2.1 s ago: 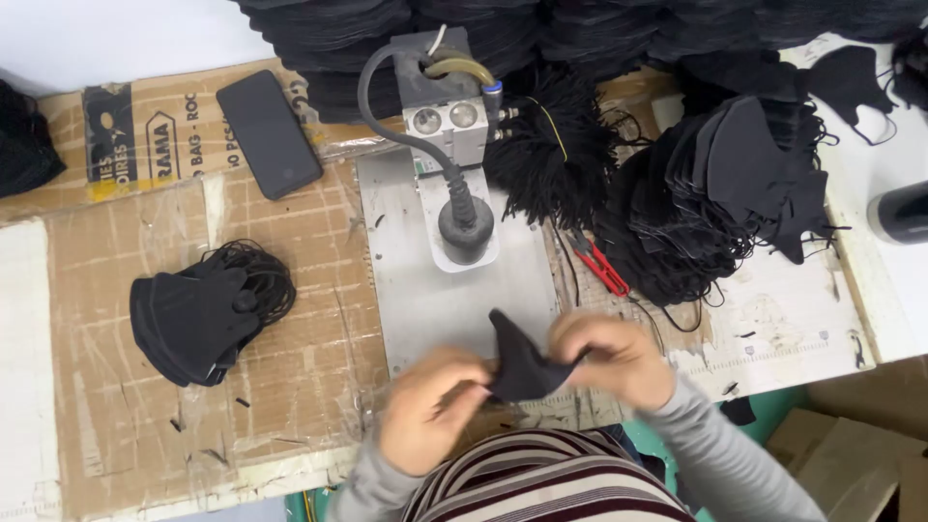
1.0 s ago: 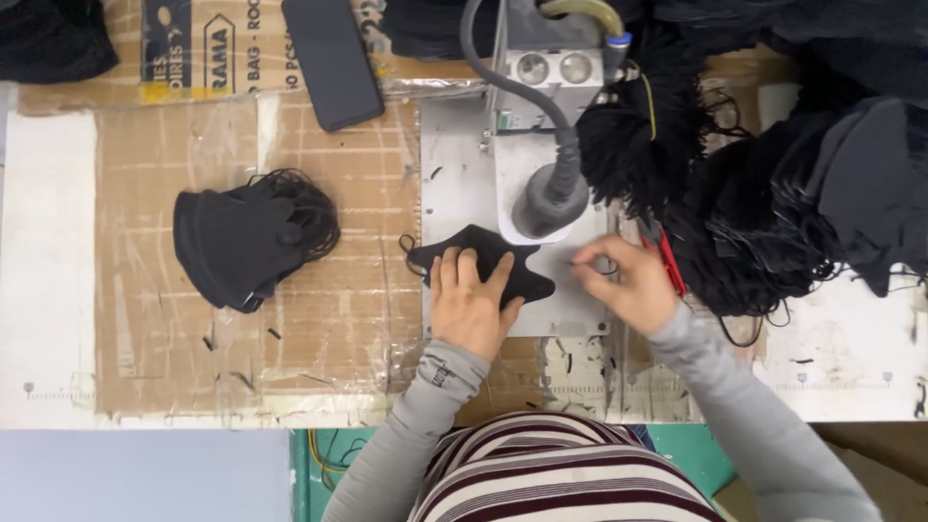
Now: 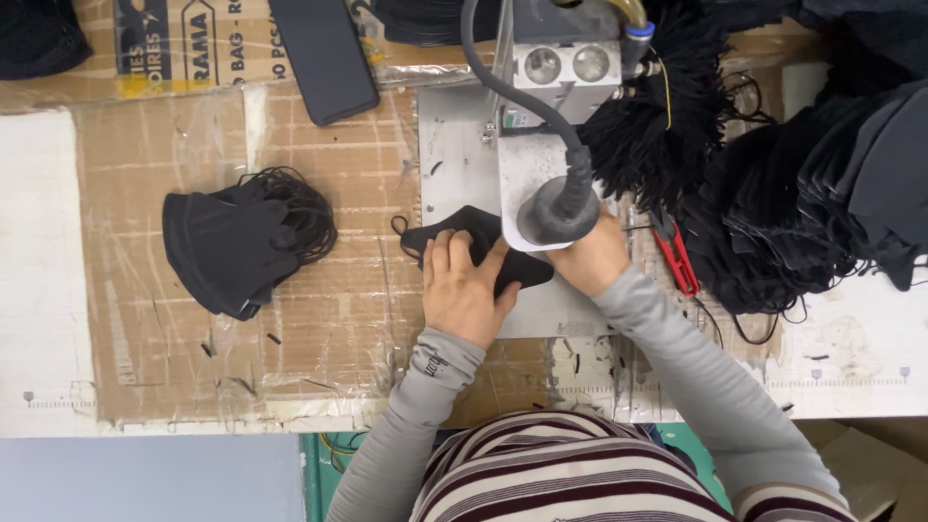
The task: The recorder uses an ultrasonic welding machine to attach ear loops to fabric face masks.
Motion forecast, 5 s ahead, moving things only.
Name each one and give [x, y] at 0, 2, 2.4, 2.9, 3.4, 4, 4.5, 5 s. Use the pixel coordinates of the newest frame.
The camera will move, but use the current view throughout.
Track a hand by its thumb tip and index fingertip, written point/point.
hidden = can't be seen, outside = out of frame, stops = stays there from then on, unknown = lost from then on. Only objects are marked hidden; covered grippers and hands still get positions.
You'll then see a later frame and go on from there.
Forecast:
black fabric face mask: [477, 246] [259, 230] [232, 256] [246, 260] stops
black fabric face mask: [895, 171] [895, 171] [905, 151] outside [604, 340] [529, 285] [480, 258] [476, 252]
left hand: [516, 285]/[505, 234] [284, 265]/[246, 228] [240, 299]/[180, 271] [392, 310]/[382, 290] [574, 358]/[569, 341] [526, 334]/[524, 293] [532, 298]/[517, 243] [530, 291]/[506, 237]
right hand: [542, 237]/[543, 219] [850, 235]/[892, 197] [833, 209]/[886, 167] outside [613, 373]/[638, 356] [640, 135]/[633, 131] [565, 248]/[568, 231] [548, 235]/[552, 214]

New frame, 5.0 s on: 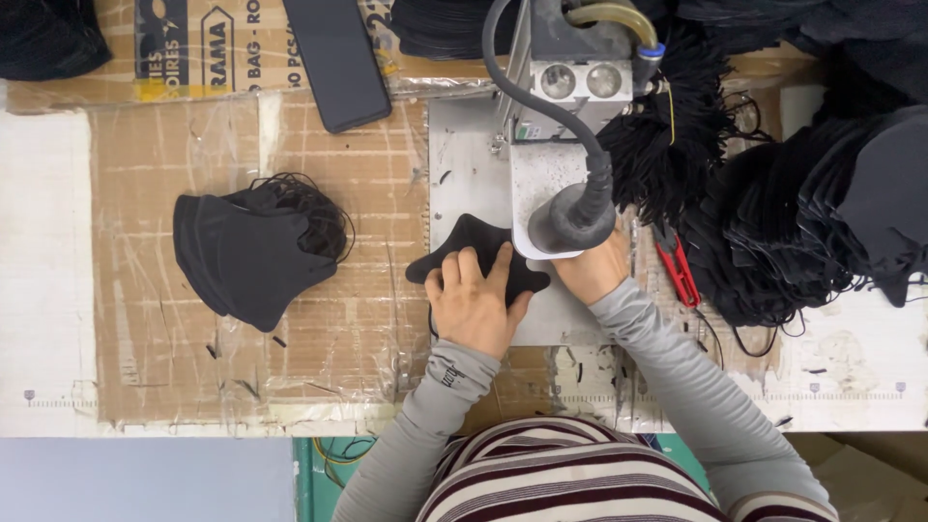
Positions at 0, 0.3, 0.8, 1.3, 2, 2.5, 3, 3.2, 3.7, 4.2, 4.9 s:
black fabric face mask: [476, 257] [476, 255] [468, 226] [467, 219] [435, 250] [249, 214] [253, 260] stops
black fabric face mask: [892, 196] [892, 196] [892, 196] [892, 196] [892, 196] [923, 157] [688, 333] [601, 351] [504, 276] [481, 267] [476, 258]
left hand: [529, 296]/[506, 242] [526, 293]/[503, 240] [512, 262]/[492, 213] [511, 257]/[490, 207] [418, 274]/[410, 229] [268, 259]/[240, 220] [517, 366]/[505, 312] [538, 362]/[548, 343] [524, 312]/[513, 270] [523, 300]/[513, 248] [518, 296]/[508, 246]
right hand: [547, 240]/[552, 219] [560, 254]/[557, 234] [560, 252]/[564, 233] [552, 243]/[554, 223] unknown

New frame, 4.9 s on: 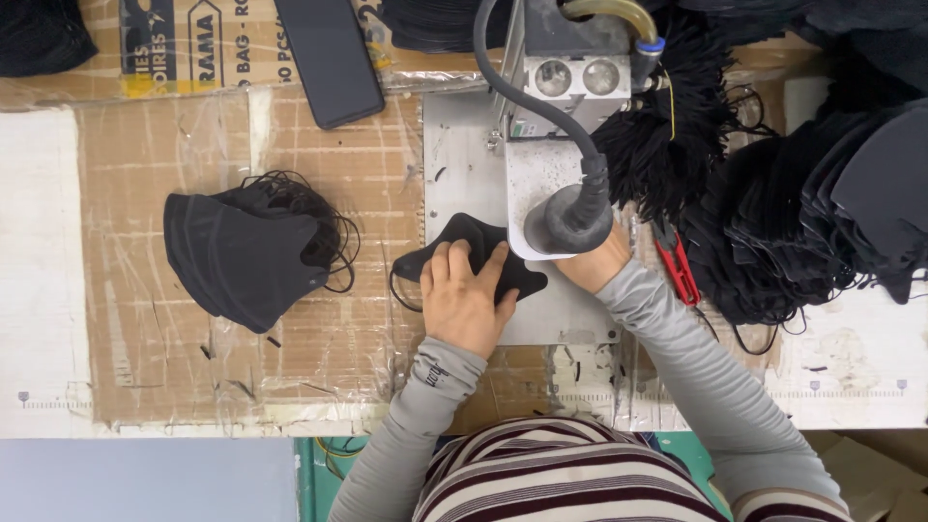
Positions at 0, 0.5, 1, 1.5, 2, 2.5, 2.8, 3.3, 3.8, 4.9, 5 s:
black fabric face mask: [470, 255] [457, 231] [454, 225] [454, 220] [428, 252] [226, 237] [231, 267] stops
black fabric face mask: [887, 188] [887, 188] [887, 188] [887, 188] [893, 169] [898, 149] [902, 137] [644, 353] [513, 290] [471, 276] [467, 275]
left hand: [514, 293]/[503, 243] [505, 268]/[490, 215] [506, 262]/[487, 209] [506, 258]/[486, 205] [415, 274]/[404, 227] [253, 269]/[180, 233] [312, 295]/[275, 265] [620, 389]/[622, 364] [531, 333]/[522, 283] [513, 306]/[489, 255] [506, 299]/[500, 254]
right hand: [543, 231]/[549, 220] [580, 278]/[562, 267] [548, 245]/[555, 225] [549, 241]/[549, 225] unknown

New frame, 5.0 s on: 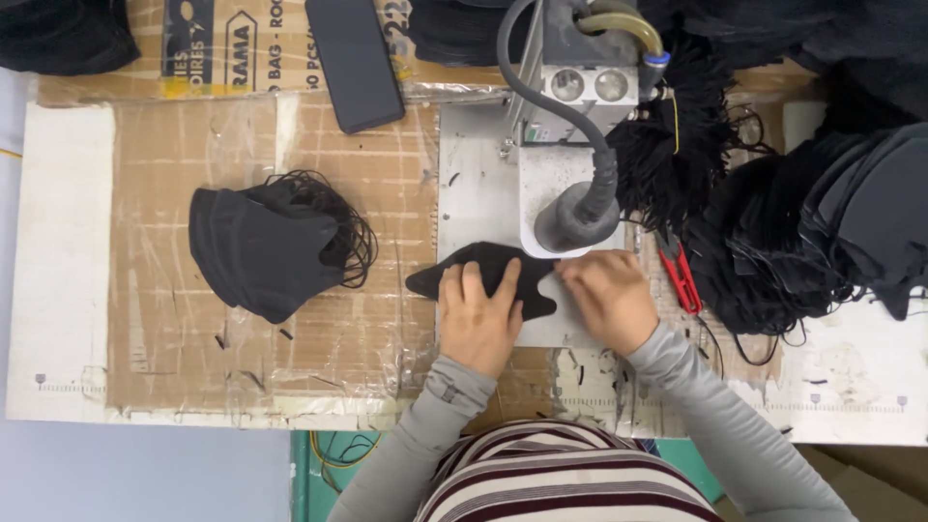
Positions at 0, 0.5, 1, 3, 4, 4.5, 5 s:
black fabric face mask: [483, 278] [494, 266] [492, 262] [321, 233] [289, 252] stops
black fabric face mask: [887, 207] [887, 207] [887, 207] [887, 207] outside [597, 340] [553, 294]
left hand: [520, 303]/[516, 259] [536, 303]/[523, 253] [534, 297]/[517, 248] [346, 274]/[330, 217] [471, 324]/[467, 286] [565, 345]/[544, 283] [518, 352]/[533, 333]
right hand: [570, 284]/[567, 279] [558, 254]/[565, 237] [565, 248]/[566, 233] unknown

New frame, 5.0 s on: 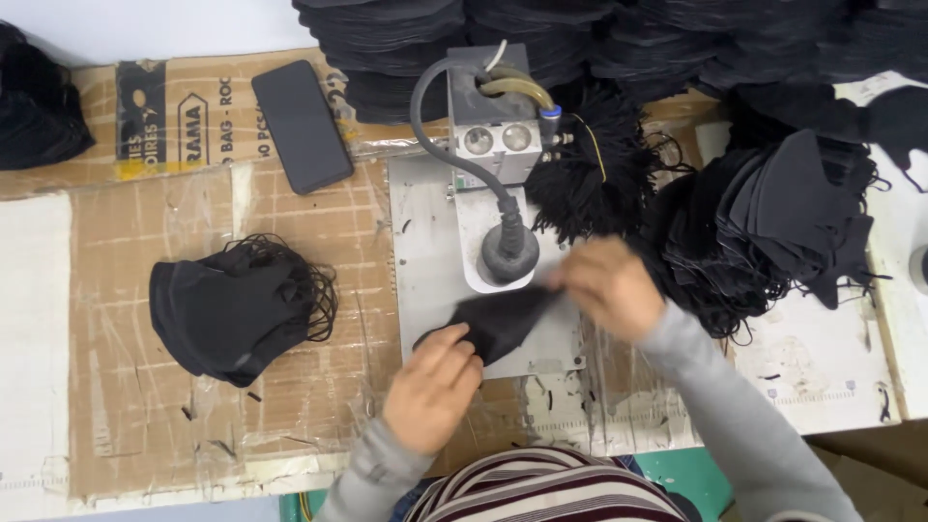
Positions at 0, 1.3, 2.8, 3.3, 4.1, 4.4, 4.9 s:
black fabric face mask: [493, 320] [434, 295] [422, 265] [429, 285] [199, 283] [214, 278] hidden
stack of black masks with ear loops: [233, 312] [233, 312] [233, 312] [233, 312] [203, 291] [215, 287] [207, 386]
left hand: [466, 379]/[476, 359] [488, 326]/[472, 280] [478, 295]/[459, 246] [428, 301]/[410, 259] [241, 298]/[93, 298] [240, 299]/[121, 285] [320, 386]/[176, 338]
right hand: [571, 288]/[557, 282] [489, 276]/[505, 262] [518, 280]/[514, 259] [525, 275]/[522, 255] [522, 292]/[517, 281] [450, 336]/[440, 325] [340, 373]/[270, 315]

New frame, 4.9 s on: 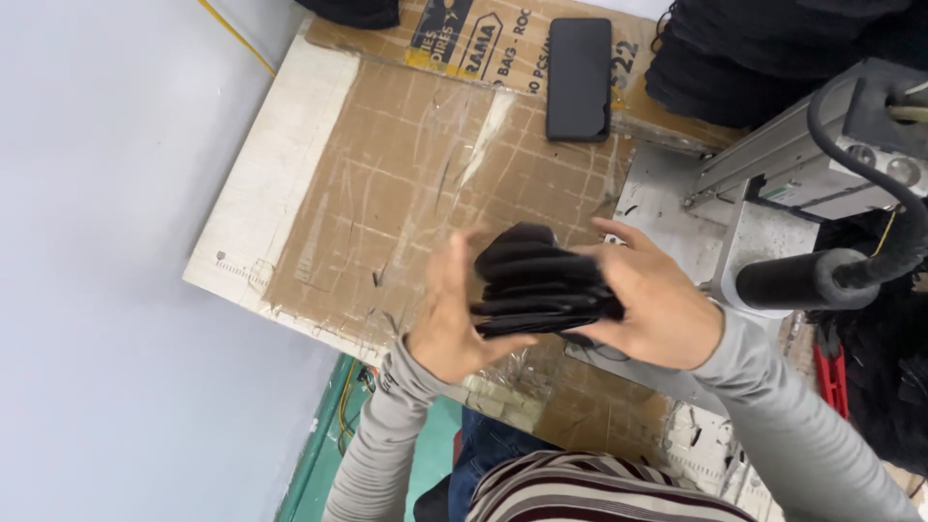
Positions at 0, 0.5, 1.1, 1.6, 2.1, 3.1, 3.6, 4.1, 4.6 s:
black fabric face mask: outside outside outside outside outside outside outside [908, 401] [858, 471]
stack of black masks with ear loops: [541, 287] [548, 296] [549, 278] [627, 302] [691, 356] [687, 219] stops
left hand: [530, 337]/[471, 232] [553, 328]/[500, 225] [521, 263]/[508, 209] [515, 246]/[515, 239] [589, 387]/[584, 297] [403, 234]/[360, 212] [899, 503]/[927, 331] [780, 389]/[787, 352] [737, 436]/[735, 377]
right hand: [561, 336]/[550, 255] [551, 321]/[558, 233] [641, 289]/[675, 208] [630, 332]/[649, 282] [624, 366]/[652, 300] outside outside outside [801, 483]/[824, 492]

